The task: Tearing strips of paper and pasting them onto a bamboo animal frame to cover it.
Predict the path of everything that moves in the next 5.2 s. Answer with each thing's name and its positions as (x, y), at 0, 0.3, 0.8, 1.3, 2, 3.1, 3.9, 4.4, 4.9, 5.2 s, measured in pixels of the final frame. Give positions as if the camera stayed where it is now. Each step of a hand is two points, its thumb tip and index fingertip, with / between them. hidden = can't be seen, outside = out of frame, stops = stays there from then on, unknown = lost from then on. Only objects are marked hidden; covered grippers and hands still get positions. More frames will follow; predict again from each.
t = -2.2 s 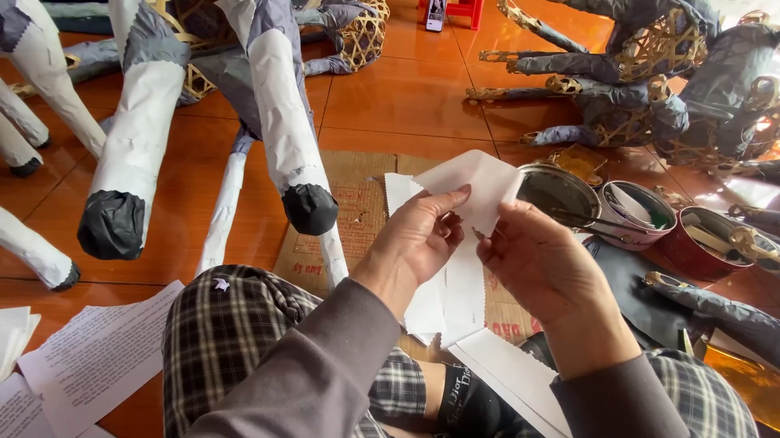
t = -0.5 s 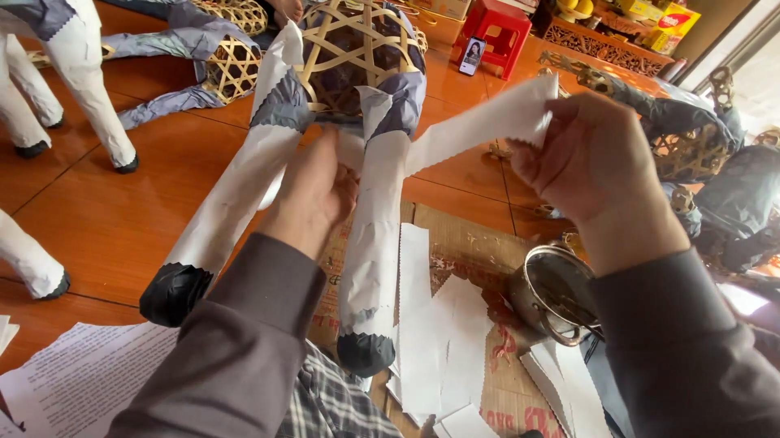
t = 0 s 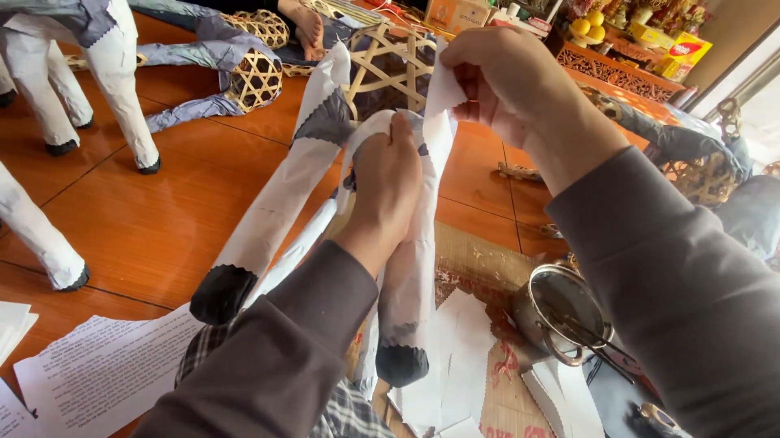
bamboo animal frame with white paper legs and black hooves: (372, 152) (373, 152) (379, 150) (383, 142) (370, 138) (355, 145) (340, 133) (316, 134) stops
white serrated paper strip: (433, 122) (415, 143) (398, 166) (403, 126) (451, 130) (409, 143) (401, 115) stops
long white serrated paper strip: (426, 294) (426, 294) (426, 294) (426, 294) (426, 294) (426, 294) (426, 294) (426, 294) (432, 321) (440, 323)
left hand: (397, 115)/(408, 165) (385, 141)/(405, 141) (362, 131)/(372, 141) (393, 105)/(396, 130) (467, 123)/(398, 116) (441, 146)/(384, 120) (343, 258)/(393, 260) (431, 385)/(433, 402) (425, 369)/(427, 373) (435, 372)/(441, 372)
right hand: (446, 60)/(454, 64) (419, 100)/(405, 97) (409, 170)/(382, 155) (420, 146)/(413, 138) (484, 110)/(481, 122) (435, 98)/(435, 107) (477, 174)/(499, 136) (430, 380)/(429, 384) (550, 366)/(543, 365) (644, 373)/(620, 367)

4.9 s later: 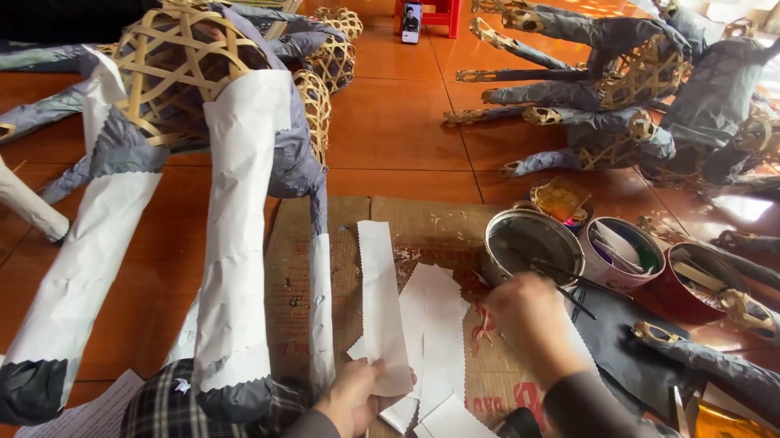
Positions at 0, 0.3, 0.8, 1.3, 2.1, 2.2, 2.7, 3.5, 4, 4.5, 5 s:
long white serrated paper strip: (383, 307) (387, 308) (385, 332) (377, 335) (385, 322) (386, 323) (393, 376) (425, 347) (471, 220) (481, 193) (359, 189)
thin glue brush: (564, 292) (562, 279) (509, 293) (394, 269) outside outside (412, 297) (544, 282) hidden hidden hidden
left hand: (382, 360)/(389, 360) (388, 361)/(398, 358) (380, 387)/(397, 391) (382, 390)/(396, 398) (388, 389)/(393, 397) (388, 390)/(390, 395) (391, 434)/outside (426, 356)/(451, 365) (463, 209)/(485, 214) (468, 199)/(465, 189) (147, 85)/(194, 31)
right hand: (504, 320)/(498, 321) (596, 302)/(576, 300) (523, 322)/(502, 336) (418, 284)/(411, 289) outside outside (438, 325)/(422, 309) (560, 287)/(538, 279) (510, 260)/(494, 257) (512, 247)/(523, 233) (520, 297)/(504, 279)

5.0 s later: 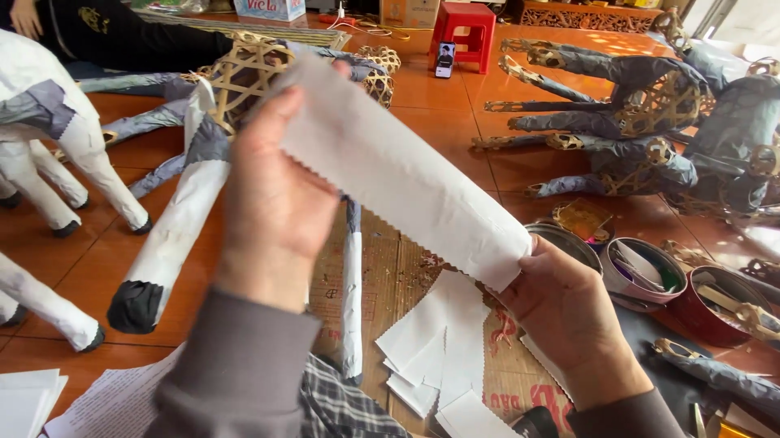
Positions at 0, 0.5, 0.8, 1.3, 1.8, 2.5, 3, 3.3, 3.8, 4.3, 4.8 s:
bamboo animal frame with white paper legs and black hooves: (244, 109) (244, 109) (244, 109) (244, 109) (244, 109) (268, 152) (280, 146) (261, 133) (297, 127) (295, 148) (291, 149)
long white serrated paper strip: (402, 176) (164, 376) (161, 267) (183, 132) (207, 122) (225, 117) (225, 97) (190, 50) (220, 68) (216, 101) (212, 107)
left hand: (294, 90)/(314, 62) (57, 406)/(79, 401) (167, 322)/(178, 328) (135, 151)/(125, 159) (209, 97)/(204, 94) (230, 126)/(248, 119) (260, 138)/(269, 141) (249, 69)/(250, 74) (230, 71)/(250, 73) (236, 75)/(249, 83) (238, 85)/(233, 89)
right hand: (524, 263)/(512, 252) (332, 310)/(327, 304) (222, 180)/(213, 190) (280, 28)/(282, 30) (320, 70)/(324, 59) (331, 91)/(336, 85) (295, 49)/(300, 44) (250, 3)/(244, 6) (280, 118)/(300, 60) (280, 127)/(288, 65) (266, 131)/(276, 62)

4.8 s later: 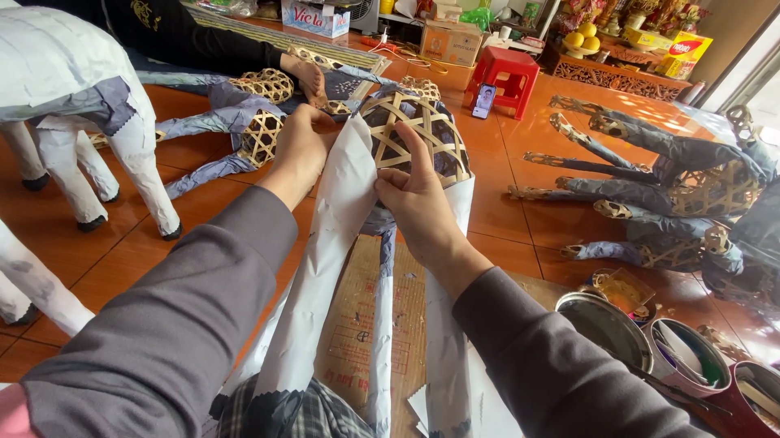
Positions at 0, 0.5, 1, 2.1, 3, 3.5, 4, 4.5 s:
bamboo animal frame with white paper legs and black hooves: (390, 201) (381, 201) (380, 195) (372, 187) (429, 166) (415, 175) (401, 177) (401, 177)
long white serrated paper strip: (350, 164) (341, 165) (339, 161) (328, 159) (382, 155) stops
left hand: (340, 124)/(331, 126) (324, 109)/(339, 130) (318, 110)/(338, 122) (300, 131)/(319, 149) (375, 274)/(374, 249) (356, 271)/(358, 256) (271, 297)/(356, 310) (470, 419)/(464, 422)
right hand: (377, 184)/(401, 117) (369, 184)/(390, 120) (366, 172)/(383, 116) (436, 332)/(421, 286) (478, 286)/(476, 282) (448, 283)/(444, 277) (515, 421)/(515, 432) (510, 423)/(508, 430)

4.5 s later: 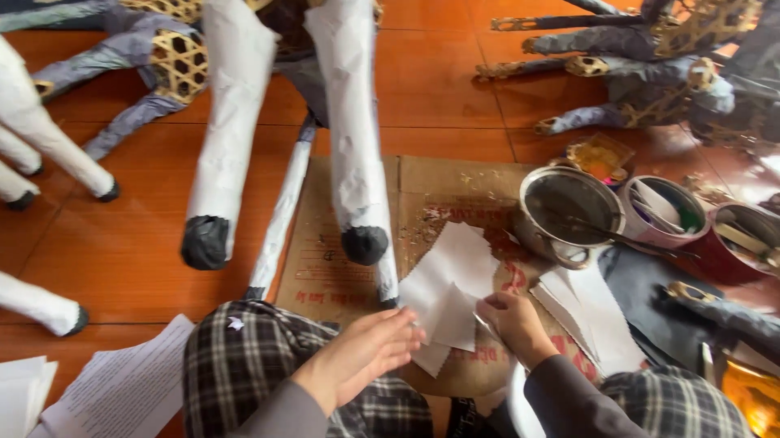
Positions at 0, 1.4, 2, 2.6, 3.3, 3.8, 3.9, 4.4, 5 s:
wide white serrated paper strip: (518, 383) (479, 296) (483, 304) (483, 315) (483, 309) (481, 317) (482, 312) (479, 310) (494, 304)
thin glue brush: (585, 229) (609, 232) (559, 251) (500, 278) (521, 396) (512, 284) (496, 276) (512, 279) (603, 244)
left hand: (413, 311)/(418, 314) (469, 300)/(468, 297) (477, 341)/(476, 332) (477, 343)/(477, 338) (474, 341)/(479, 344) (483, 340)/(484, 345) (484, 338)/(481, 346) (471, 363)/(484, 358) (480, 309)/(482, 306)
right hand: (475, 306)/(476, 311) (642, 239)/(635, 240) (566, 273)/(544, 280) (541, 310)/(517, 300) outside (552, 321)/(524, 315) (533, 305)/(506, 291) (548, 316)/(527, 302) (610, 249)/(598, 246)

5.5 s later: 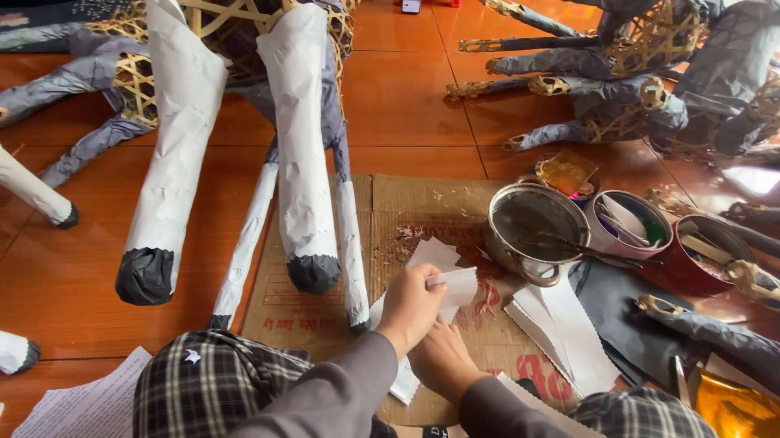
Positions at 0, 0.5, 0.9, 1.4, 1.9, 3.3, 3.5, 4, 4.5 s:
bamboo animal frame with white paper legs and black hooves: (250, 85) (250, 85) (250, 85) (250, 85) (250, 85) (290, 105) (292, 105) (293, 100) (281, 103)
wide white serrated paper strip: (453, 290) (492, 169) (399, 223) (176, 2) (260, 20) (279, 49) (285, 47) (291, 44) (279, 48)
left hand: (442, 284)/(443, 289) (460, 159)/(465, 157) (386, 142)/(392, 144) (45, 17)/(54, 14) (162, 30)/(163, 24) (208, 67)/(260, 97) (191, 61)/(265, 93) (212, 13)/(279, 61) (201, 22)/(275, 78)
right hand: (419, 343)/(413, 345) (414, 329)/(408, 329) (498, 189)/(458, 179) (316, 17)/(328, 7) (372, 30)/(402, 40) (373, 65)/(334, 95) (385, 69)/(330, 97) (353, 74)/(324, 95) (381, 62)/(375, 58)

